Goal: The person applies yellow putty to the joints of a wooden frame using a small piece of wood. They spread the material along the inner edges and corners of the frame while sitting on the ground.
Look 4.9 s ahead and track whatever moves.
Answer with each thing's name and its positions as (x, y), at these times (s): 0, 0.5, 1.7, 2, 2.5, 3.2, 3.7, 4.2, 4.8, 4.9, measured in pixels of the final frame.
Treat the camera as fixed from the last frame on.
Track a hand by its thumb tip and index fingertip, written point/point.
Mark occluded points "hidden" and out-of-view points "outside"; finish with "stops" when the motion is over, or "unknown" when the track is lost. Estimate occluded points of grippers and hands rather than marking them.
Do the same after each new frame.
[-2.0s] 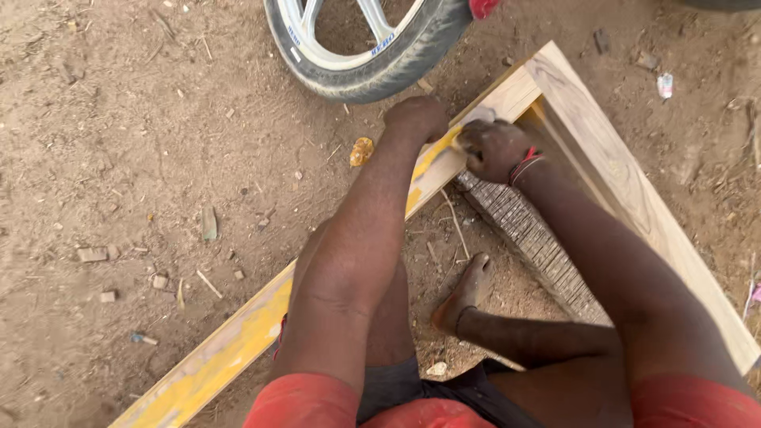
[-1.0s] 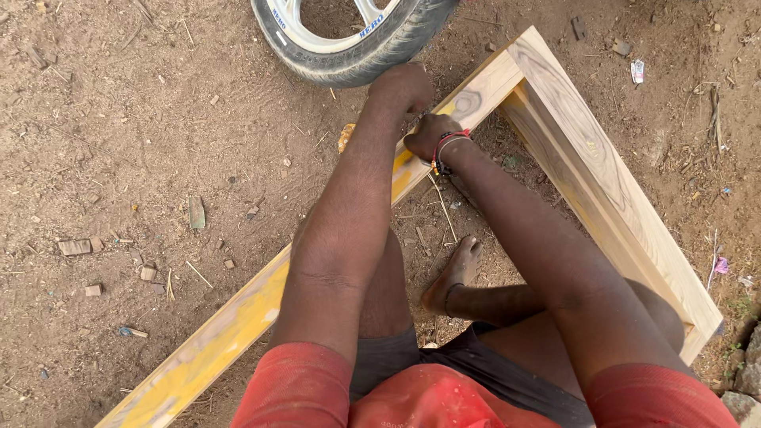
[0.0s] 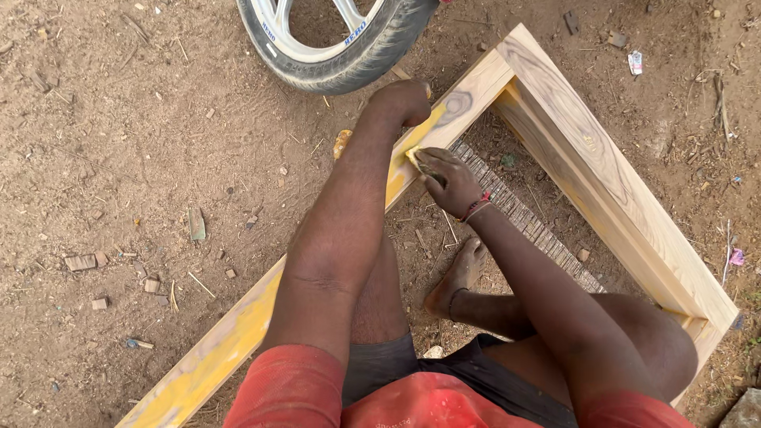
flat wooden putty spreader with yellow tip: (420, 164) (410, 162) (480, 102) (488, 91) hidden hidden (418, 173) (418, 170) (450, 140) (458, 135)
small putty-covered scrap: hidden hidden (422, 104) (410, 104) (420, 87) hidden hidden hidden hidden hidden
left hand: (408, 115)/(419, 97) (404, 115)/(412, 105) (400, 124)/(414, 108) (406, 115)/(414, 98) (404, 105)/(415, 84) (407, 101)/(415, 75) (414, 105)/(422, 82) (407, 117)/(417, 102) (406, 119)/(415, 109) (402, 122)/(411, 113)
right hand: (427, 180)/(421, 158) (419, 168)/(415, 157) (484, 117)/(480, 93) (492, 100)/(491, 84) (452, 97)/(457, 95) (378, 170)/(393, 167) (425, 186)/(416, 165) (425, 183)/(422, 171) (459, 149)/(450, 131) (472, 146)/(465, 133)

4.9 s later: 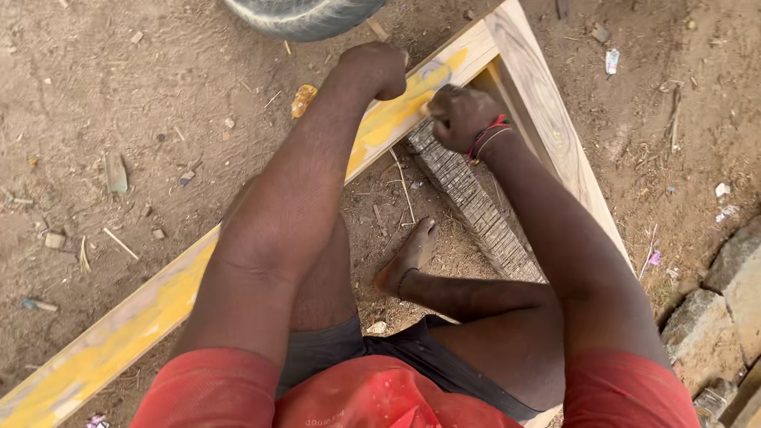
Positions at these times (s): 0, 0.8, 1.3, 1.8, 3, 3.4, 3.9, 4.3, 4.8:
flat wooden putty spreader with yellow tip: (432, 111) (451, 68) (419, 117) (379, 179) hidden hidden (482, 218) (478, 211) (492, 115)
small putty-covered scrap: hidden hidden hidden hidden hidden (390, 54) (231, 182) (216, 186) (199, 190)
left hand: (373, 86)/(384, 77) (386, 71)/(402, 46) (388, 73)/(397, 50) (388, 73)/(393, 47) (390, 80)/(398, 69) (393, 76)/(391, 58) (226, 164)/(232, 168) (203, 181)/(200, 193) (214, 182)/(200, 184)
right hand: (445, 124)/(440, 109) (452, 72)/(460, 75) (370, 124)/(387, 130) (382, 190)/(375, 168) (362, 145)/(382, 150) (359, 201)/(375, 205) (479, 233)/(480, 216) (481, 225)/(476, 202) (512, 107)/(488, 95)

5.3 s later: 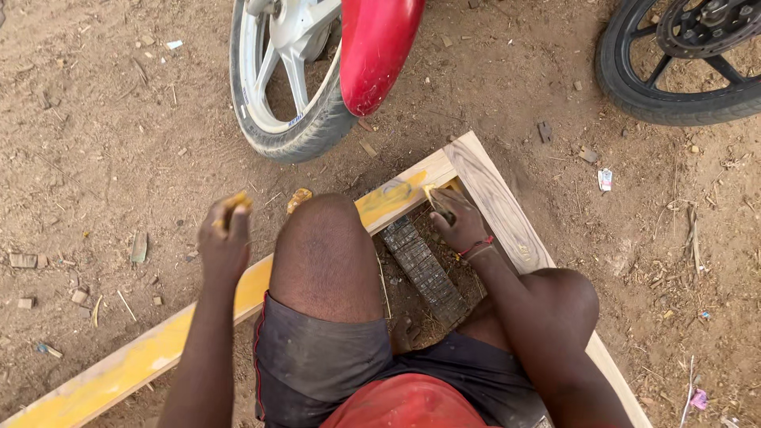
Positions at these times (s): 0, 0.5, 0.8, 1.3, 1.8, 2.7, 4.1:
flat wooden putty spreader with yellow tip: (438, 201) (419, 192) (435, 194) (454, 183) (445, 183) (428, 182) hidden
left hand: (239, 208)/(243, 203) (430, 136)/(424, 130) (418, 152)/(416, 137) (420, 148)/(420, 137) (418, 150)/(416, 140) (402, 141)/(404, 133) (411, 147)/(412, 130)
right hand: (433, 216)/(436, 193) (419, 209)/(422, 192) (439, 202)/(437, 190) (457, 192)/(457, 176) (466, 155)/(478, 156) (426, 192)/(423, 174) (464, 134)/(477, 138)

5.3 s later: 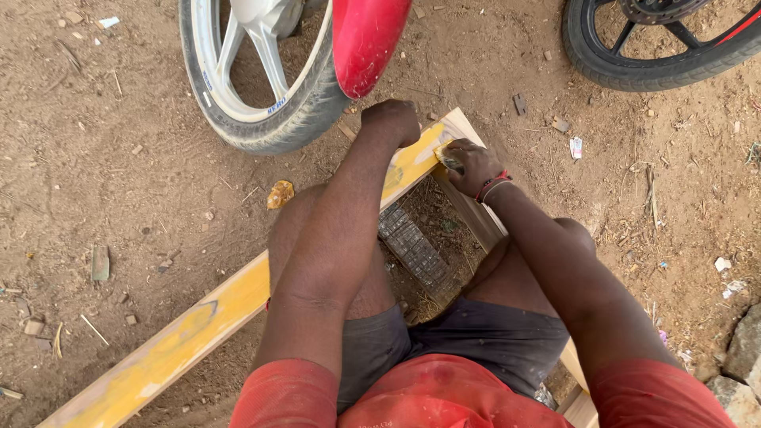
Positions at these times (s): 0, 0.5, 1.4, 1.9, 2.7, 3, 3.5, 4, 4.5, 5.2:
flat wooden putty spreader with yellow tip: (447, 158) hidden hidden (442, 146) hidden hidden (457, 202) (452, 159) (450, 175) (449, 197)
small putty-covered scrap: hidden hidden hidden hidden hidden hidden (435, 136) hidden hidden (249, 193)
left hand: (401, 132)/(402, 117) (405, 134)/(404, 130) (406, 132)/(404, 123) (402, 131)/(399, 123) (401, 132)/(404, 124) (405, 122)/(404, 117) (439, 146)/(424, 121) (388, 162)/(376, 154) (403, 158)/(386, 150) (249, 200)/(253, 187)
right hand: (451, 172)/(449, 154) (429, 161)/(436, 160) (431, 138)/(442, 146) (445, 156)/(442, 140) (447, 121)/(459, 123) (401, 157)/(417, 152) (466, 200)/(455, 197) (451, 167)/(450, 150) (443, 146)/(449, 140) (452, 189)/(441, 182)

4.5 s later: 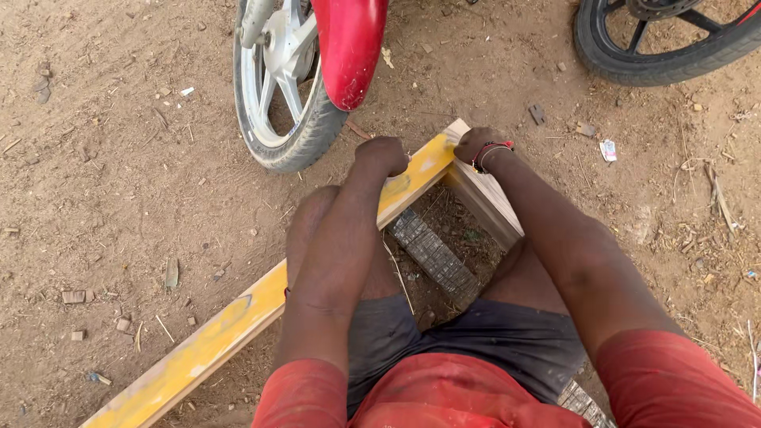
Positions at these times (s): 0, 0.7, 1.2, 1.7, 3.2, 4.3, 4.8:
flat wooden putty spreader with yellow tip: (460, 176) (460, 196) (446, 233) (460, 284) outside hidden hidden
small putty-covered scrap: hidden (272, 197) (264, 238) (258, 270) hidden hidden hidden
left hand: (408, 161)/(395, 157) (270, 201)/(276, 193) (264, 258)/(259, 269) (262, 268)/(256, 263) outside unknown
right hand: (454, 152)/(461, 147) (460, 187)/(453, 184) (445, 242)/(443, 230) (465, 294)/(461, 279) outside unknown

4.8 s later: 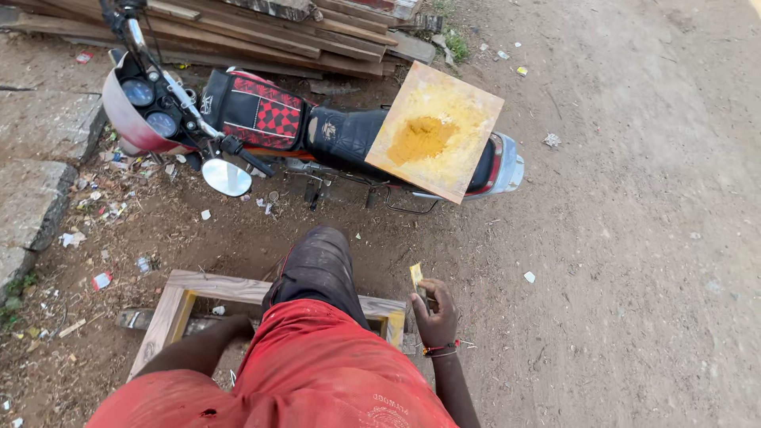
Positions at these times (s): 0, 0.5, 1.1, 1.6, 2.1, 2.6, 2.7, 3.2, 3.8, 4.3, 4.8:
flat wooden putty spreader with yellow tip: (419, 284) (439, 247) (441, 149) (432, 149) (419, 156) (435, 157) (425, 168) (415, 219) (450, 299) (416, 351) (301, 365)
small putty-covered scrap: hidden hidden hidden hidden hidden hidden hidden (383, 203) (283, 239) (243, 283) (138, 403)
left hand: (267, 304)/(265, 300) (331, 238)/(325, 234) (402, 195)/(403, 200) (403, 199)/(405, 204) (404, 199)/(404, 205) (403, 199)/(404, 203) (402, 199)/(402, 204) (390, 206)/(390, 207) (291, 240)/(288, 245) (250, 279)/(250, 292) (146, 407)/(142, 408)
right hand: (412, 293)/(421, 282) (432, 250)/(440, 242) (441, 148)/(442, 155) (424, 152)/(430, 148) (415, 162)/(423, 158) (435, 157)/(437, 163) (424, 167)/(425, 174) (428, 210)/(419, 211) (463, 288)/(450, 286) (427, 334)/(413, 330) (308, 347)/(300, 353)

